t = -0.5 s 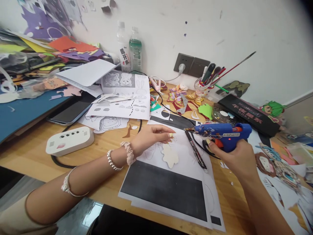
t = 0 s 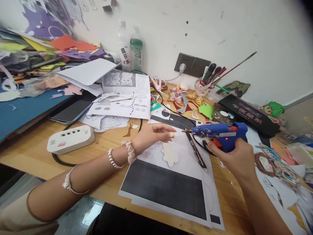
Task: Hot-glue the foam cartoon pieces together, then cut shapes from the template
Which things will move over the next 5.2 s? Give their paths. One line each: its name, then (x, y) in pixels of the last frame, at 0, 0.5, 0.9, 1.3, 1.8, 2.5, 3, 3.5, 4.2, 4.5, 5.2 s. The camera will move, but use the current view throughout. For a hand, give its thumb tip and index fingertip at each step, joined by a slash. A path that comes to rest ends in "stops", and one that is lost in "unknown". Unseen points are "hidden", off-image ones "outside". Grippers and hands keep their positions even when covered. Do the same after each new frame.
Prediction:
blue hot glue gun: (224, 133) (224, 135) (223, 135) (223, 136) (222, 135) (222, 135) (224, 135) (224, 135) (235, 129) (236, 128) (233, 130)
left hand: (174, 135)/(176, 132) (173, 135)/(174, 133) (174, 135)/(174, 136) (173, 136)/(173, 136) (172, 133)/(171, 137) (172, 132)/(169, 136) (171, 131)/(169, 136) (171, 131)/(169, 136) (172, 132)/(169, 135) (172, 132)/(170, 135) (167, 120)/(170, 128)
right hand: (209, 141)/(227, 151) (210, 142)/(230, 153) (208, 142)/(227, 154) (206, 144)/(228, 158) (207, 143)/(227, 157) (206, 143)/(219, 154) (209, 142)/(211, 148) (207, 142)/(218, 153) (218, 137)/(216, 136) (216, 138)/(217, 135) (214, 137)/(216, 137)

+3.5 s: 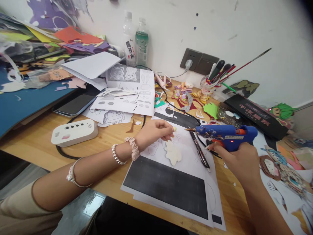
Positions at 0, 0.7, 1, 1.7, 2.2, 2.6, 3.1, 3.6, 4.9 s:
blue hot glue gun: (231, 135) (244, 129) (244, 129) (241, 130) (239, 130) (239, 130) (239, 130) stops
left hand: (176, 129)/(173, 134) (177, 129)/(174, 133) (177, 130)/(174, 133) (172, 117)/(175, 126) (178, 128)/(185, 131) (180, 131)/(186, 132) (178, 125)/(172, 131) (179, 125)/(165, 137) (178, 127)/(178, 133)
right hand: (212, 141)/(223, 153) (224, 137)/(222, 135) (222, 138)/(223, 135) (220, 137)/(221, 137) (219, 137)/(220, 137) stops

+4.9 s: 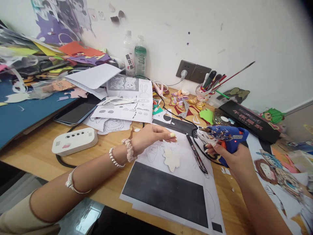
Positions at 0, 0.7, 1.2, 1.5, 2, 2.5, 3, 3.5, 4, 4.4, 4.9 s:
blue hot glue gun: (230, 136) (230, 136) (229, 136) (229, 136) (229, 136) (228, 136) (226, 136) (224, 136) stops
left hand: (175, 135)/(175, 140) (172, 129)/(177, 138) (174, 138)/(168, 140) (173, 133)/(172, 141) (166, 120)/(181, 132) (170, 127)/(175, 130) (147, 186)/(148, 157) (147, 187)/(153, 161) (147, 187)/(155, 163) (146, 186)/(151, 159) (142, 179)/(152, 151)

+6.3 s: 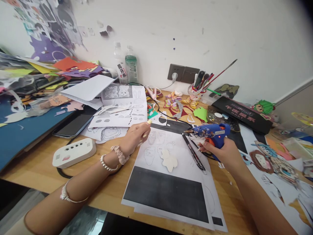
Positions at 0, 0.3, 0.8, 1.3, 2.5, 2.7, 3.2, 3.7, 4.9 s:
left hand: (153, 122)/(143, 136) (153, 121)/(149, 134) (153, 123)/(146, 138) (157, 128)/(154, 136) (153, 125)/(148, 138) (155, 127)/(152, 136) (158, 129)/(150, 144) (154, 124)/(162, 138) (159, 135)/(163, 136)

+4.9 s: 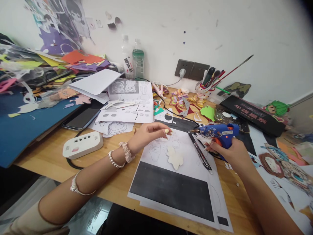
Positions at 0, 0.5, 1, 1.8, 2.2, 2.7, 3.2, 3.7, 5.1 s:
blue hot glue gun: (223, 132) (223, 132) (224, 132) (223, 132) (223, 132) (224, 131) (225, 131) (227, 129) (240, 127)
left hand: (168, 132)/(170, 133) (168, 132)/(170, 133) (164, 132)/(169, 132) (168, 128)/(167, 123) (161, 119)/(164, 128) (160, 119)/(164, 127) (160, 119)/(164, 127) (167, 126)/(165, 128) (214, 128)/(214, 129)
right hand: (209, 142)/(212, 142) (210, 142)/(213, 143) (210, 141)/(213, 143) (209, 142)/(213, 143) (209, 142)/(212, 142) (214, 143)/(211, 142) (212, 142)/(212, 141) (213, 139)/(221, 143) (229, 135)/(230, 138)

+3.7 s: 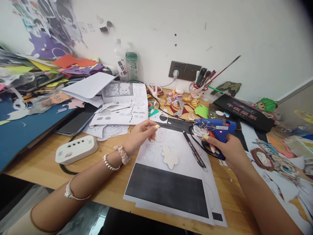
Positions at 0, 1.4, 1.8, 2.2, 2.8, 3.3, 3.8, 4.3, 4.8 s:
blue hot glue gun: (219, 127) (229, 124) (231, 124) (258, 125) (246, 123) (238, 125) (214, 132) (206, 137) (206, 137)
left hand: (160, 127)/(159, 129) (205, 127)/(206, 128) (208, 125)/(204, 127) (196, 115)/(192, 117) (160, 105)/(160, 103) (152, 102)/(156, 97) (147, 117)/(151, 113) stops
right hand: (205, 137)/(214, 140) (219, 133)/(221, 136) (225, 135)/(224, 141) (248, 135)/(223, 122) (234, 131)/(231, 126) (222, 132)/(224, 138) (204, 137)/(205, 133) (200, 143)/(202, 141) (200, 143)/(201, 139)

